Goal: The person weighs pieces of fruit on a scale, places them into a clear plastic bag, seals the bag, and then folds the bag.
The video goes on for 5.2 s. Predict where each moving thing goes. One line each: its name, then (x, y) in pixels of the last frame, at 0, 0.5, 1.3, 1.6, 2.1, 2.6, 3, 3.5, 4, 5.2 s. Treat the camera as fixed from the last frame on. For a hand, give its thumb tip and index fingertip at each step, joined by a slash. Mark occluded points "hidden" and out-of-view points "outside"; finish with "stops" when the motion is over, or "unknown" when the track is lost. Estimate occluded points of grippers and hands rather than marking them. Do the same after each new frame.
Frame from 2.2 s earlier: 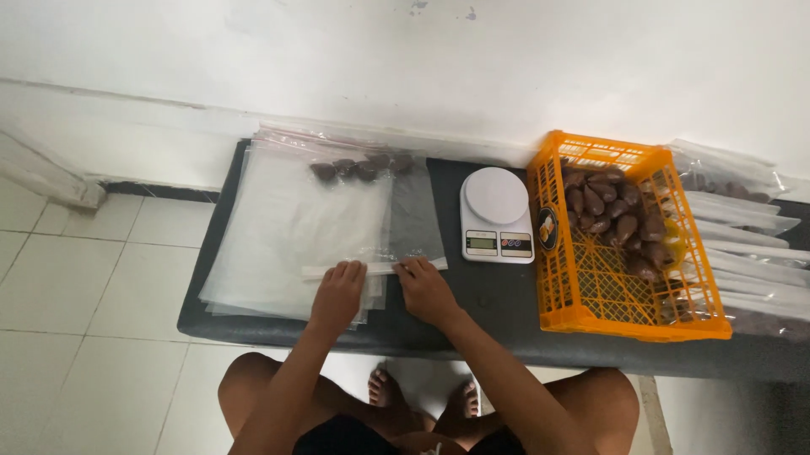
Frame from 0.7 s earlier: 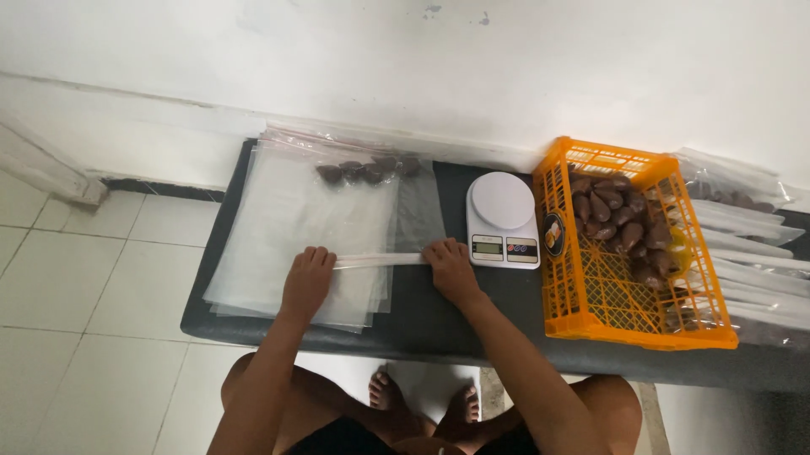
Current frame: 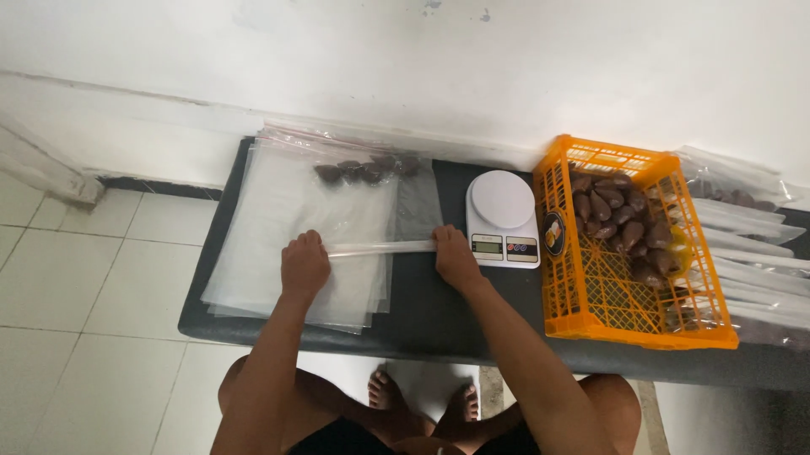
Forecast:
clear plastic bag of fruit: (375, 200) (376, 199) (378, 192) (379, 189) (379, 187) (377, 185) (376, 182) (373, 183) (373, 181) (374, 171)
left hand: (319, 249)/(317, 247) (322, 259)/(325, 256) (321, 248)/(321, 245) (313, 233)/(316, 234) (321, 236)/(321, 232) (313, 223)/(315, 218) (313, 225)/(315, 222) (323, 218)/(326, 216) (330, 212)/(332, 207) (334, 195)/(334, 188)
right hand: (440, 244)/(435, 240) (445, 255)/(436, 248) (440, 243)/(436, 239) (442, 224)/(441, 224) (436, 229)/(438, 223) (436, 213)/(441, 211) (439, 211)/(439, 215) (429, 210)/(434, 209) (432, 202)/(429, 200) (412, 181)/(414, 183)

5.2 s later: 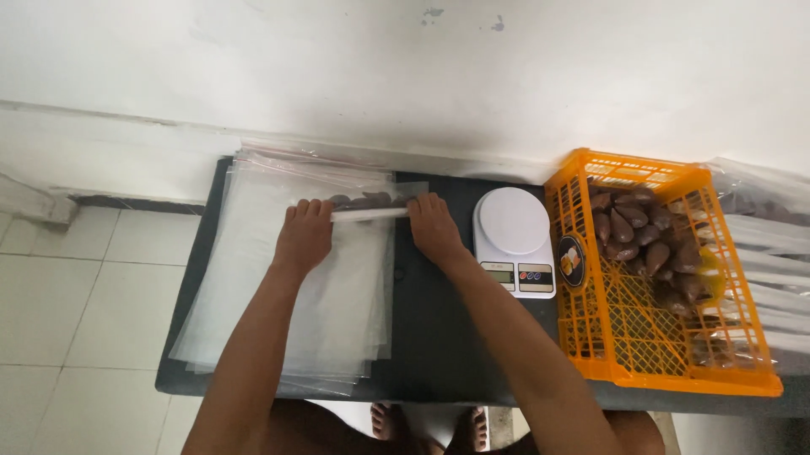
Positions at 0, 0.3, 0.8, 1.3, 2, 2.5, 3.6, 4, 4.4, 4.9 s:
clear plastic bag of fruit: (370, 206) (393, 218) outside outside outside outside outside stops
left hand: (326, 224)/(325, 216) (331, 189)/(328, 185) (473, 230)/(475, 216) (714, 293)/(744, 281) (778, 240)/(800, 220) (772, 228)/(790, 201) (440, 372)/(428, 328) (391, 333)/(370, 303) (388, 328)/(368, 293) (389, 336)/(363, 290)
right hand: (413, 208)/(415, 210) (432, 191)/(428, 186) (598, 240)/(591, 225) outside outside outside (583, 316)/(624, 270) (583, 299)/(633, 265) (575, 287)/(607, 257) (646, 256)/(655, 281)

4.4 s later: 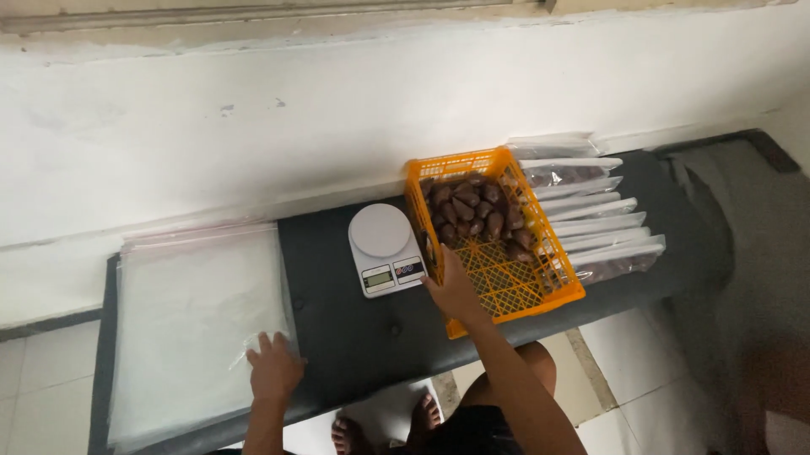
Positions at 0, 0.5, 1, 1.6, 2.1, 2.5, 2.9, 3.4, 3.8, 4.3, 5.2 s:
brown teardrop-shaped fruit: (495, 224) (495, 224) (495, 224) (494, 211) (426, 241) (402, 270) (366, 238) (371, 217) (376, 208) stops
left hand: (304, 360)/(279, 337) (310, 366)/(276, 335) (308, 367)/(275, 336) (305, 366)/(274, 334) (373, 297)/(349, 264) (390, 278)/(382, 251) (362, 253)/(348, 236) (368, 227)/(355, 214) (371, 217)/(359, 204) (369, 281)/(345, 263) (368, 328)/(349, 289)
right hand: (422, 275)/(442, 244) (483, 232)/(492, 249) (495, 236)/(491, 238) (489, 222)/(484, 226) (439, 239)/(434, 250) (419, 257)/(415, 265) (422, 266)/(429, 230) (428, 263)/(425, 227) (429, 262)/(425, 227) (428, 260)/(423, 228) (495, 268)/(511, 253)

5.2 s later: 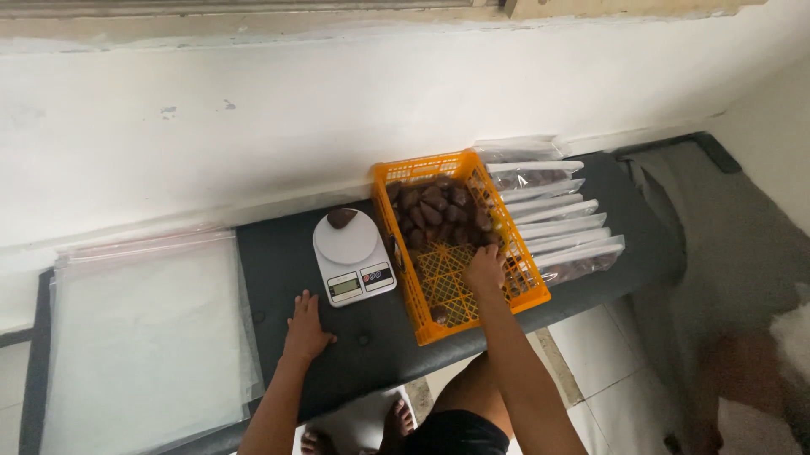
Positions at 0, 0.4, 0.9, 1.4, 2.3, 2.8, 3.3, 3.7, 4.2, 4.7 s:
brown teardrop-shaped fruit: (492, 257) (492, 245) (457, 248) (359, 291) (325, 249) (329, 230) stops
left hand: (335, 339)/(315, 298) (336, 337)/(316, 297) (300, 322)/(300, 315) (367, 309)/(353, 274) (333, 252)/(315, 247) (333, 232)/(316, 228) (329, 240)/(313, 234) (350, 301)/(323, 285) (330, 343)/(315, 305) (331, 344)/(317, 304)
right hand: (463, 272)/(479, 257) (475, 262)/(486, 244) (440, 243)/(455, 240) (354, 291)/(363, 270) (398, 283)/(403, 241) (400, 281)/(402, 241) (399, 281)/(402, 240) (396, 280)/(401, 239) (395, 265)/(406, 245) (426, 242)/(435, 246)

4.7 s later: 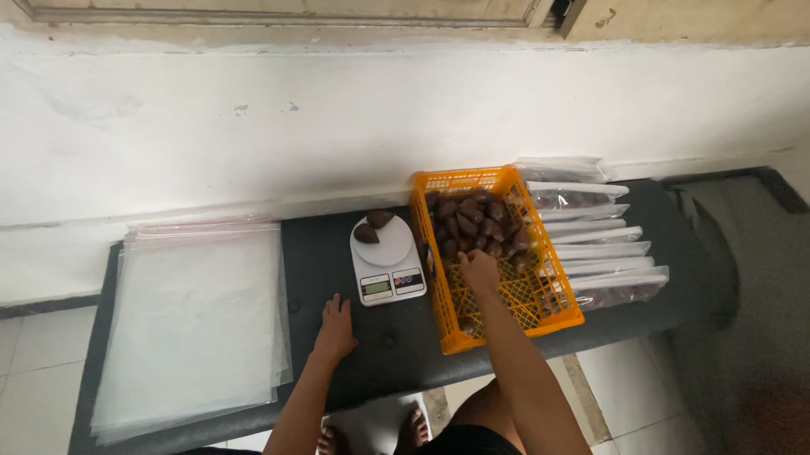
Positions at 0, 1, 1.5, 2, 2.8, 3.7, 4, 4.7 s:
brown teardrop-shaped fruit: hidden (477, 247) (411, 251) (385, 291) (369, 249) stops
left hand: (354, 343)/(346, 302) (353, 341)/(342, 306) (354, 300)/(341, 281) (383, 303)/(376, 284) (364, 256)/(363, 244) (346, 323)/(332, 305) (347, 340)/(332, 315) (348, 359)/(334, 316)
right hand: (457, 253)/(465, 258) (468, 251)/(468, 255) (432, 261)/(427, 267) (403, 285)/(402, 286) (407, 274)/(409, 273) (413, 270)/(411, 270) (413, 275)/(410, 274) (501, 264)/(516, 253)

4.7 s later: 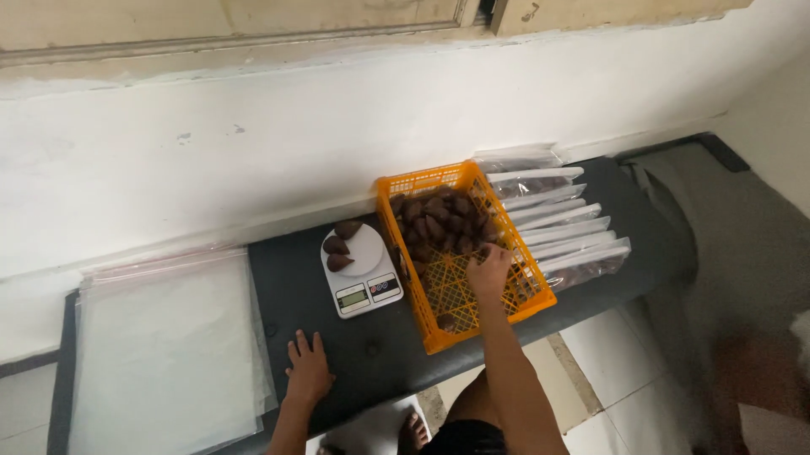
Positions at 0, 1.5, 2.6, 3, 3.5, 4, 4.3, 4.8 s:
brown teardrop-shaped fruit: (444, 321) (444, 321) (449, 322) (448, 313) (434, 278) (429, 264) (385, 292) (368, 284)
left hand: (335, 376)/(315, 334) (335, 375)/(316, 336) (332, 376)/(314, 336) (333, 376)/(315, 335) (321, 361)/(311, 343) (341, 317)/(343, 309) (388, 301)/(375, 277) (374, 297)/(366, 271)
right hand: (473, 258)/(486, 245) (440, 275)/(445, 276) (434, 324)/(451, 327) (435, 311)/(447, 316) (433, 292)/(439, 284) (421, 271)/(424, 258) (386, 295)/(385, 278) (393, 285)/(406, 263)

